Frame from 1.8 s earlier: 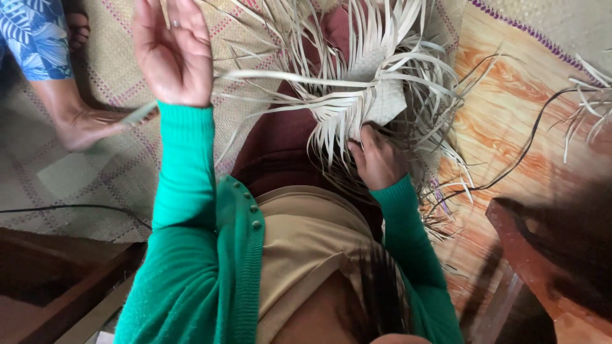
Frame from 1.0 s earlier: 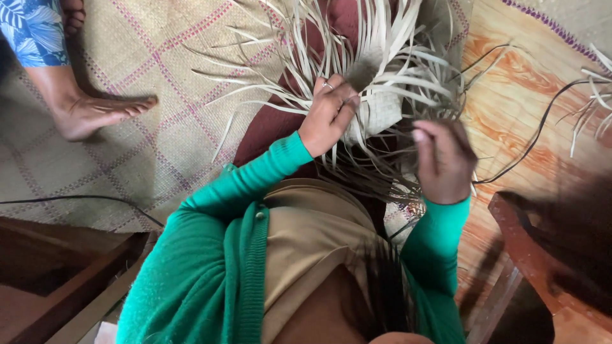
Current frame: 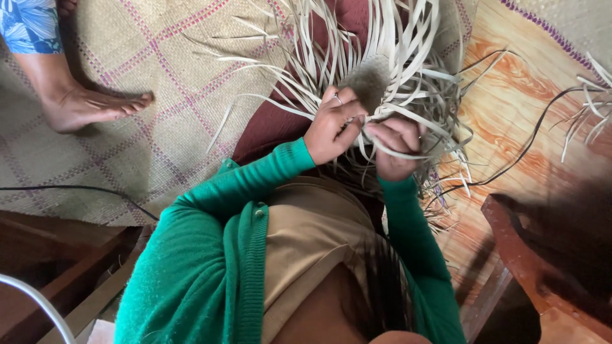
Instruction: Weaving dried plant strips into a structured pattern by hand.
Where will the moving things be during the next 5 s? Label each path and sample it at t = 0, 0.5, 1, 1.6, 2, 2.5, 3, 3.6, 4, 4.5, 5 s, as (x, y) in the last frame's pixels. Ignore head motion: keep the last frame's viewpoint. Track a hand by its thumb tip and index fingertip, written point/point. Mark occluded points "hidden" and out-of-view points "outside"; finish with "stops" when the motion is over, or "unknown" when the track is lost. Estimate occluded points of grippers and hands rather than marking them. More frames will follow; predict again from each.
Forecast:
left hand: (365, 116)/(366, 119) (369, 116)/(368, 122) (370, 107)/(370, 116) (371, 108)/(372, 114) (370, 111)/(369, 114) (368, 110)/(370, 111) (366, 95)/(365, 111) (354, 93)/(356, 87) (104, 26)/(63, 6) (372, 103)/(372, 100) (369, 104)/(362, 98)
right hand: (370, 127)/(364, 124) (385, 123)/(375, 115) (393, 102)/(393, 94) (392, 107)/(386, 109) (378, 131)/(376, 120) (589, 187)/(575, 167) (371, 126)/(378, 104) (366, 126)/(367, 114) (371, 123)/(378, 114) (373, 121)/(379, 107) (378, 102)/(375, 95)

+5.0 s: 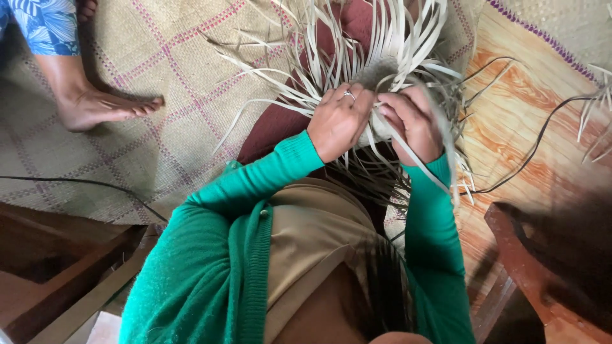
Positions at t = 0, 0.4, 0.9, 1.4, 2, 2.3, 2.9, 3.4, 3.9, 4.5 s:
partly woven basket of pale dried strips: (380, 92) (376, 90) (371, 96) (366, 95) (376, 89) (378, 89) (375, 92) (374, 92) (371, 97) (370, 100)
left hand: (372, 106)/(366, 100) (372, 110)/(367, 105) (230, 81)/(209, 64) (57, 54)/(60, 57) (367, 103)/(370, 90) (367, 99)/(362, 100) (370, 108)/(367, 111) (361, 109)/(362, 106) (364, 114)/(364, 116) (366, 119)/(364, 125)
right hand: (382, 104)/(379, 97) (378, 107)/(373, 109) (379, 116)/(376, 112) (386, 112)/(381, 110) (379, 125)/(384, 113) (382, 204)/(391, 171) (378, 113)/(374, 115) (370, 136)/(363, 140) (385, 116)/(399, 126) (383, 108)/(393, 107)

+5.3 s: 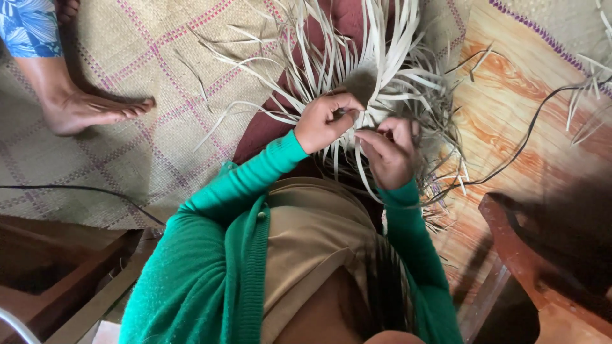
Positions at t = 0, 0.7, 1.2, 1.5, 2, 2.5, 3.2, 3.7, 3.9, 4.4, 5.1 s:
partly woven basket of pale dried strips: (365, 97) (370, 98) (372, 99) (370, 98) (370, 97) (377, 96) (371, 94) (384, 83) (382, 84) (379, 93) (383, 96)
left hand: (355, 114)/(362, 115) (368, 113)/(370, 113) (365, 109)/(363, 114) (361, 101)/(356, 117) (363, 106)/(362, 116) (365, 105)/(365, 113) (276, 86)/(298, 119) (387, 96)/(380, 92) (383, 98)/(375, 104) (369, 97)/(364, 105) (394, 102)/(377, 101)
right hand: (366, 133)/(357, 132) (382, 118)/(374, 112) (406, 99)/(400, 78) (382, 108)/(384, 100) (376, 108)/(389, 118) (410, 140)/(413, 138) (400, 164)/(399, 154) (407, 167)/(406, 161) (393, 184)/(407, 170) (399, 139)/(420, 121) (344, 165)/(374, 121)

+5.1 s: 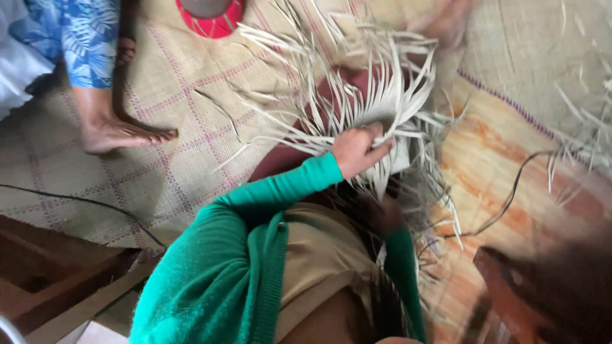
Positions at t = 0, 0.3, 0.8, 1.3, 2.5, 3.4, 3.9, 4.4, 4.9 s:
partly woven basket of pale dried strips: (381, 139) (387, 119) (395, 125) (492, 116) (382, 128) (387, 131) (391, 130) (388, 131) (382, 131)
left hand: (390, 143)/(376, 143) (388, 122)/(380, 123) (409, 127)/(396, 125) (455, 145)/(449, 139) (373, 139)/(374, 136) (381, 146)/(381, 145) (378, 137)/(379, 137) (368, 125)/(370, 119) (227, 82)/(204, 70)
right hand: (346, 198)/(373, 161) (401, 238)/(433, 199) (415, 188)/(425, 170) (403, 142)/(404, 135) (379, 149)/(379, 153) (385, 153)/(383, 157) (380, 155)/(379, 164) (373, 153)/(374, 161) (371, 158)/(374, 161)

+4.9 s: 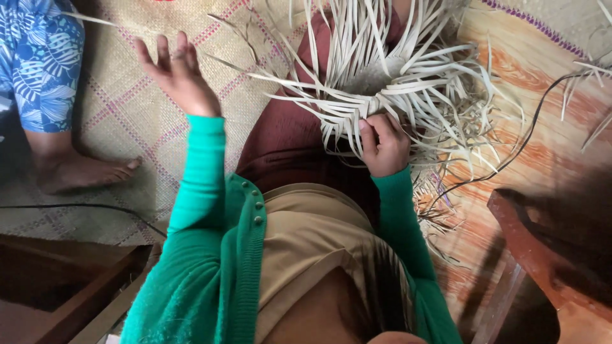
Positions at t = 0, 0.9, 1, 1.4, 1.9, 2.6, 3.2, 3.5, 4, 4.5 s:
left hand: (184, 51)/(156, 40) (364, 104)/(365, 100) (363, 103)/(366, 100) (369, 111)/(366, 113) (362, 110)/(358, 112) (354, 94)/(356, 97) (357, 92)/(357, 93) (360, 102)/(361, 99) (363, 108)/(361, 106) (358, 106)/(359, 105)
right hand: (363, 123)/(366, 126) (367, 122)/(367, 123) (372, 122)/(368, 123) (387, 121)/(376, 119) unknown

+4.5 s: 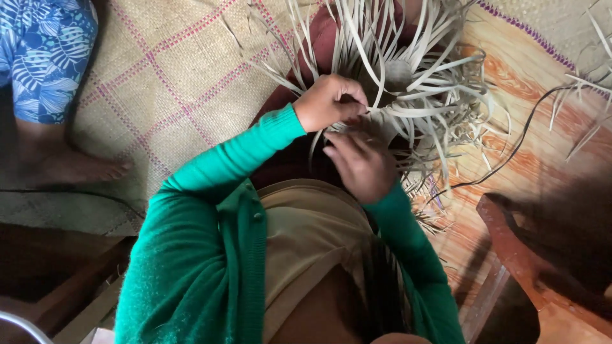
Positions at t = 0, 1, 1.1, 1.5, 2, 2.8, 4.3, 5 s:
partly woven basket of pale dried strips: (382, 96) (386, 96) (385, 94) (377, 86) (375, 75) (374, 89) (377, 90) (370, 88)
left hand: (362, 109)/(363, 107) (136, 39)/(129, 35) (170, 32)/(157, 18) (372, 102)/(365, 102) (338, 76)/(340, 90) (361, 98)/(362, 102) (357, 102)/(358, 106) (354, 102)/(357, 103)
right hand: (331, 139)/(332, 128) (381, 111)/(380, 110) (380, 108)/(380, 107) (379, 100)/(377, 96) (377, 98)/(374, 90) (392, 103)/(385, 78) (396, 123)/(404, 130) (372, 126)/(366, 109)

